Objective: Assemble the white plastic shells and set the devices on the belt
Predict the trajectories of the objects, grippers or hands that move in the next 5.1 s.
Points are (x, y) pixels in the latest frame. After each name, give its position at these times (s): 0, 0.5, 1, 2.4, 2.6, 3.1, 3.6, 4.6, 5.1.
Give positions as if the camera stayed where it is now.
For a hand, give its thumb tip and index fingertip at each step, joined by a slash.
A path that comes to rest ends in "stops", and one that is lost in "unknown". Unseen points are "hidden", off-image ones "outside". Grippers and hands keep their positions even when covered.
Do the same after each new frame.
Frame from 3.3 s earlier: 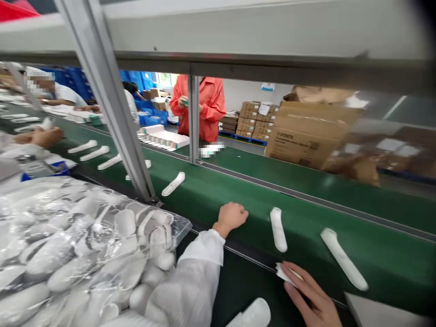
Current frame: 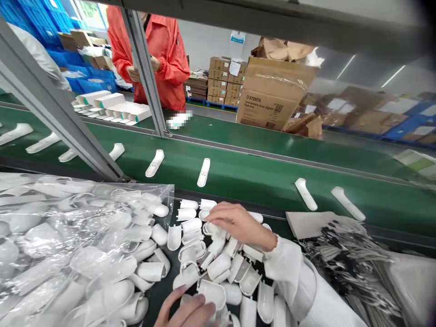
white plastic device body: (204, 172) (204, 172) (204, 172) (249, 170) (265, 174) stops
white plastic device body: (155, 163) (155, 163) (155, 163) (155, 163) (155, 163) (210, 174) (216, 173) (241, 171) (241, 171)
white plastic device body: (116, 152) (116, 152) (116, 152) (116, 152) (116, 152) (116, 152) (116, 152) (172, 168) (202, 176)
white plastic cover: hidden hidden hidden (237, 191) (241, 192) (250, 196) hidden hidden hidden
white plastic cover: hidden hidden hidden hidden hidden hidden hidden (211, 196) (219, 192)
bunch of white plastic covers: (215, 263) (217, 261) (224, 245) (223, 238) stops

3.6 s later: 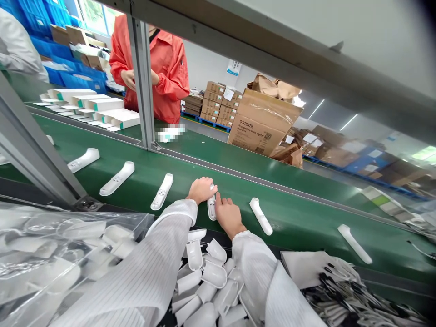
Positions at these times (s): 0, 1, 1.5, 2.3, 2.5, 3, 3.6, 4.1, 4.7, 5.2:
white plastic device body: (212, 205) (338, 257) stops
white plastic device body: (161, 192) (178, 201) (187, 206) (202, 207) (208, 207) (224, 213) (254, 228) stops
white plastic device body: (117, 178) (117, 178) (117, 178) (117, 178) (117, 178) (117, 178) (192, 205) (197, 208) (211, 214) (218, 217)
white plastic device body: (83, 161) (83, 161) (83, 161) (83, 161) (83, 161) (83, 161) (83, 161) (83, 161) (83, 161) (182, 202)
white plastic cover: hidden (201, 232) (210, 225) (214, 212) (218, 214) (228, 215) hidden hidden hidden hidden
white plastic cover: hidden hidden hidden hidden hidden hidden (215, 218) (208, 213) (219, 215) hidden
left hand: (215, 186)/(212, 187) (211, 176)/(210, 170) (203, 185)/(199, 187) (213, 186)/(210, 188) (217, 187)/(213, 189) (227, 191)/(222, 191) (206, 185)/(202, 187) (212, 187)/(209, 188) (224, 190)/(220, 190) (203, 185)/(202, 183)
right hand: (217, 204)/(217, 195) (208, 237)/(198, 228) (213, 227)/(208, 221) (215, 219)/(212, 209) (220, 221)/(217, 211) (229, 221)/(227, 211) (223, 219)/(214, 215) (212, 221)/(206, 212) (219, 222)/(216, 215) (206, 246)/(201, 249)

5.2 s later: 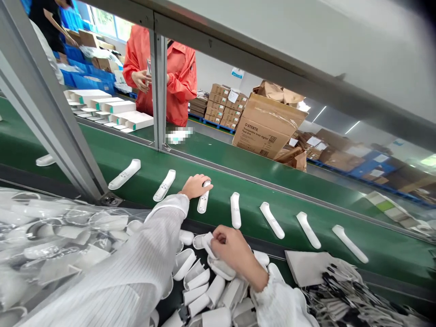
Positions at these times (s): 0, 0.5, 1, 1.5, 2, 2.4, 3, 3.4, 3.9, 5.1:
white plastic device body: (203, 198) (206, 201) (218, 203) (229, 208) stops
white plastic device body: (164, 185) (164, 185) (164, 185) (189, 201) (197, 202) (206, 202) (222, 202) stops
white plastic device body: (125, 174) (125, 174) (125, 174) (125, 174) (125, 174) (125, 174) (125, 174) (192, 202) (201, 203) (229, 206)
white plastic cover: (210, 243) (217, 205) (222, 210) hidden hidden hidden hidden hidden hidden hidden
white plastic cover: hidden hidden hidden (198, 241) (210, 205) (211, 210) hidden hidden hidden hidden
white plastic cover: hidden hidden hidden hidden hidden hidden (221, 264) (226, 262) (218, 206) (230, 215)
left hand: (210, 185)/(209, 183) (215, 187)/(214, 185) (223, 189)/(222, 188) (201, 186)/(202, 185) (206, 183)/(205, 184) (213, 185)/(212, 185) (208, 177)/(206, 174) (202, 185)/(203, 185) (209, 186)/(209, 186) (230, 190)/(229, 191)
right hand: (216, 242)/(212, 243) (218, 208)/(214, 199) (224, 217)/(220, 206) (198, 238)/(195, 240) (212, 207)/(204, 198) (212, 217)/(206, 210) (219, 255)/(219, 252) (241, 258)/(223, 254) (224, 204)/(217, 201) (233, 221)/(226, 214)

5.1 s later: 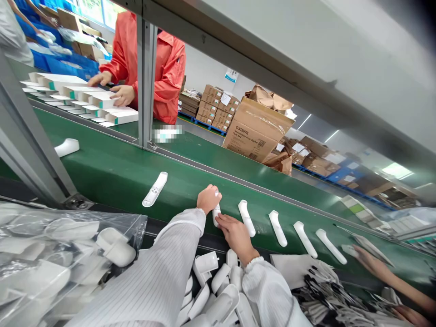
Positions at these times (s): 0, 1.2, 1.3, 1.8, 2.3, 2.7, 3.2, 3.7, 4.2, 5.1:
white plastic device body: (216, 212) (304, 239) stops
white plastic device body: (155, 189) (180, 200) (182, 201) (192, 206) (203, 213) (212, 208) (227, 215) stops
white plastic device body: (67, 147) (67, 147) (67, 147) (67, 147) (67, 147) (67, 147) (114, 177) (181, 200) (194, 201) (218, 210)
white plastic device body: hidden outside outside outside outside outside outside outside outside (134, 188)
white plastic cover: hidden (210, 225) (203, 215) (202, 202) (205, 219) (213, 213) hidden hidden hidden hidden
white plastic cover: hidden (199, 266) (199, 266) (199, 266) (199, 266) (199, 266) (196, 266) (200, 224) (195, 211) hidden
left hand: (218, 193)/(217, 194) (187, 183)/(187, 184) (189, 183)/(189, 185) (197, 186)/(196, 188) (206, 189)/(205, 189) (213, 191)/(212, 191) (169, 172)/(165, 165) (182, 183)/(175, 181) (193, 187)/(187, 187) (134, 168)/(129, 159)
right hand: (220, 225)/(212, 218) (216, 224)/(201, 215) (211, 213)/(198, 207) (208, 200)/(203, 192) (207, 227)/(202, 215) (212, 222)/(207, 212) (196, 265)/(187, 255) (206, 220)/(196, 213) (196, 220)/(190, 211) (166, 257)/(156, 247)

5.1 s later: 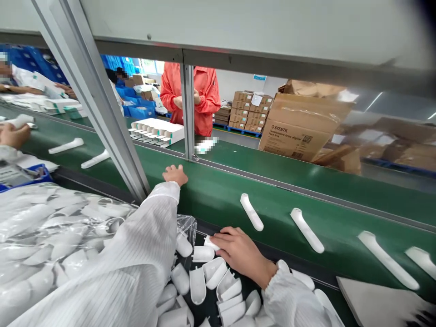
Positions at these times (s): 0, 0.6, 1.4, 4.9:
white plastic device body: (251, 212) (251, 212) (287, 211) hidden
white plastic device body: (191, 191) (234, 202) (249, 205) hidden
white plastic cover: (212, 243) (236, 214) (239, 212) hidden
left hand: (185, 175)/(181, 169) (228, 187)/(224, 187) (245, 191)/(239, 190) unknown
right hand: (216, 252)/(207, 242) (238, 218)/(233, 208) (275, 220)/(274, 204) (303, 263)/(294, 252)

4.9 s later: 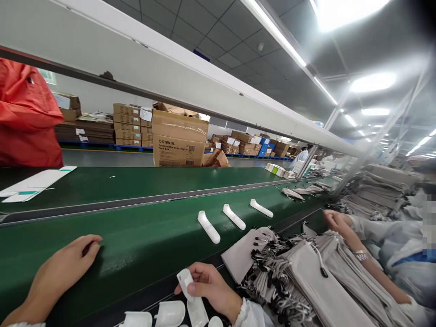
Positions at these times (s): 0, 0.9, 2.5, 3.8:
white plastic device body: hidden hidden (44, 290) (150, 256)
white plastic cover: (186, 282) (186, 285) (187, 273) (157, 264)
right hand: (186, 290)/(183, 281) (187, 291)/(181, 283) (189, 280)/(183, 264) (162, 272)/(159, 257)

